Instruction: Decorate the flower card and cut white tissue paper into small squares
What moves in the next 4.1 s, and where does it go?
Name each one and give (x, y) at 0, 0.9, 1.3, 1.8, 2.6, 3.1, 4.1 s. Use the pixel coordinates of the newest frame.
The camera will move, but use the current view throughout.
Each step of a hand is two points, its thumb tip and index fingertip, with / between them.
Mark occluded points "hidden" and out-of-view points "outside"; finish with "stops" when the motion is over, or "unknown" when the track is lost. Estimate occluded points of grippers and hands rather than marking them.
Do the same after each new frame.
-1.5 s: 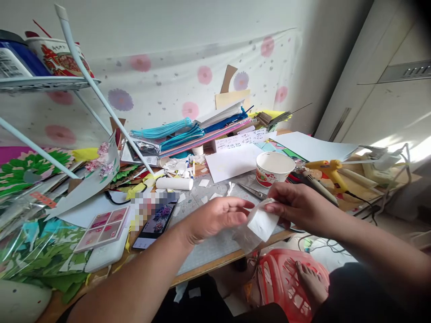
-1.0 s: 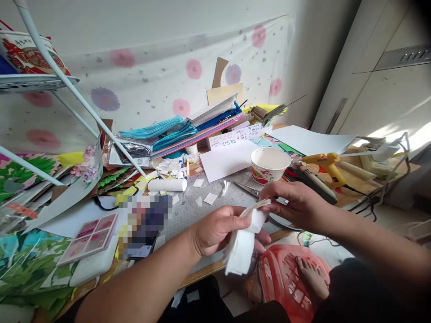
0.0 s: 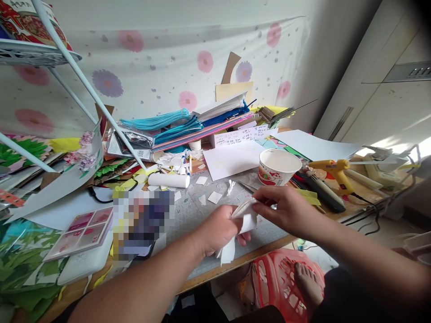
folded white tissue paper: (237, 229) (252, 257) (163, 175) (174, 181) (206, 249) (194, 201) (206, 228)
paper bowl with red print: (279, 168) (279, 168) (279, 168) (279, 168) (279, 168) (277, 158) (227, 200)
left hand: (261, 225)/(254, 227) (268, 248)/(275, 250) (175, 166)/(179, 171) (184, 176)/(189, 184) (232, 245)/(232, 244) (204, 190)/(208, 198) (218, 243)/(219, 244)
right hand: (254, 208)/(253, 211) (257, 213)/(259, 219) (233, 194)/(229, 200) (210, 200)/(211, 203) (222, 215)/(228, 223) (282, 172)/(284, 176) (213, 222)/(218, 224)

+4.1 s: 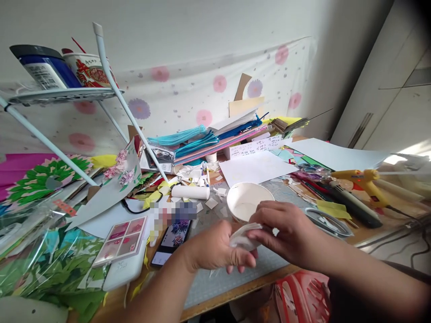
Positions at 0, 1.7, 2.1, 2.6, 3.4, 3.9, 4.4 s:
folded white tissue paper: (242, 238) (237, 215) (250, 233) (233, 209) (234, 208) (239, 217) (235, 225)
large grey-handled scissors: (322, 222) (340, 210) (285, 188) (317, 228) (309, 249) (298, 246) (295, 245)
left hand: (259, 252)/(254, 255) (256, 199)/(246, 211) (266, 220)/(256, 227) (249, 193)/(239, 203) (246, 194)/(240, 202) (255, 204)/(251, 208) (258, 209)/(255, 209)
right hand: (250, 232)/(253, 234) (317, 223)/(309, 208) (264, 205)/(269, 190) (348, 254)/(296, 232) (323, 275)/(292, 258) (304, 273)/(299, 267) (290, 263)/(278, 249)

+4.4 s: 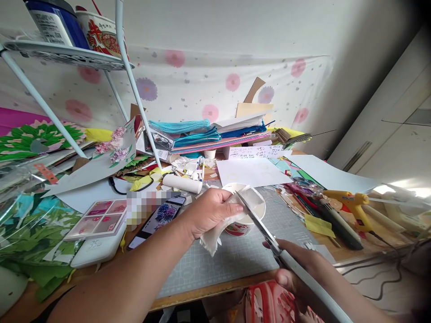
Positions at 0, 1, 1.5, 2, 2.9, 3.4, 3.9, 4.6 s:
folded white tissue paper: (222, 223) (225, 220) (228, 213) (235, 207) (234, 217) (233, 207) (236, 191) (240, 207)
large grey-handled scissors: (279, 253) (285, 257) (292, 248) (288, 256) (280, 253) (284, 245) (289, 251) (280, 255)
left hand: (249, 210)/(245, 211) (235, 219)/(223, 219) (236, 211)/(226, 212) (244, 204)/(233, 208) (246, 218)/(237, 217) (241, 209)/(233, 213) (237, 196)/(229, 201) (244, 212)/(237, 215)
right hand: (270, 270)/(260, 255) (279, 270)/(278, 278) (294, 263)/(275, 257) (303, 283)/(264, 253) (280, 274)/(263, 259) (279, 255)/(273, 260) (311, 285)/(273, 252) (283, 275)/(259, 259)

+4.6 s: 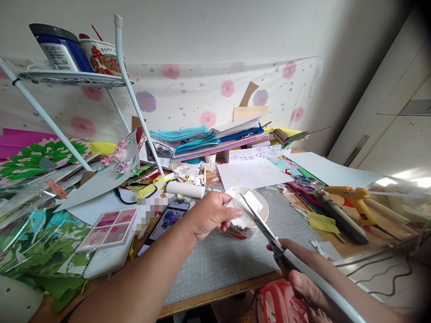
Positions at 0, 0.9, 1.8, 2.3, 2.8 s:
folded white tissue paper: (242, 209) (243, 207) (242, 192) (240, 200) (238, 201)
left hand: (246, 214)/(240, 217) (242, 209)/(231, 216) (238, 195)/(230, 205) (248, 205)/(235, 216) (250, 205)/(237, 216)
right hand: (286, 271)/(264, 258) (277, 259)/(271, 259) (308, 286)/(278, 264) (286, 277)/(262, 257) (280, 270)/(265, 254)

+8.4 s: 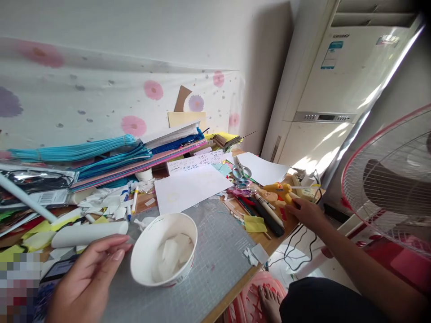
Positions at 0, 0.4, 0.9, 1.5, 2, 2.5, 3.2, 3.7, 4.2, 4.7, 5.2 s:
paper bowl with red print: (165, 250) (165, 250) (165, 250) (165, 250) (181, 244) (189, 245) (150, 213) (174, 212) (202, 215) stops
small white tissue square: hidden hidden hidden hidden hidden hidden hidden (175, 279) (175, 279) (169, 279) (163, 293)
small white tissue square: hidden hidden hidden hidden hidden hidden hidden (151, 281) (160, 277) (154, 267) (156, 267)
right hand: (288, 205)/(290, 204) (275, 206)/(274, 202) (241, 211)/(240, 200) (207, 233)/(196, 228) (171, 273)/(171, 269) (182, 251)/(170, 253) (155, 269)/(152, 270) (190, 234)/(184, 217) (216, 226)/(216, 219) (179, 272)/(173, 277) (226, 246)/(221, 256)

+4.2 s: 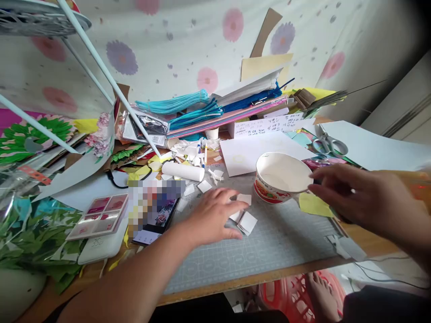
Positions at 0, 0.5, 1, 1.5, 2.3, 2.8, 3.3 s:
small white tissue square: (247, 223) (239, 220) (238, 228) stops
small white tissue square: (235, 215) (232, 206) (233, 207) (235, 206) (235, 206) (235, 206) (231, 207)
left hand: (240, 236)/(248, 207) (225, 201)/(233, 201) (228, 201)/(230, 204) (227, 197)/(229, 203) (227, 198)/(229, 203) (228, 198)/(228, 202) (223, 197)/(228, 202)
right hand: (307, 192)/(306, 186) (249, 219)/(242, 220) (313, 217)/(303, 224) (313, 191)/(315, 196) (430, 201)/outside (426, 204)/outside (280, 222)/(271, 225)

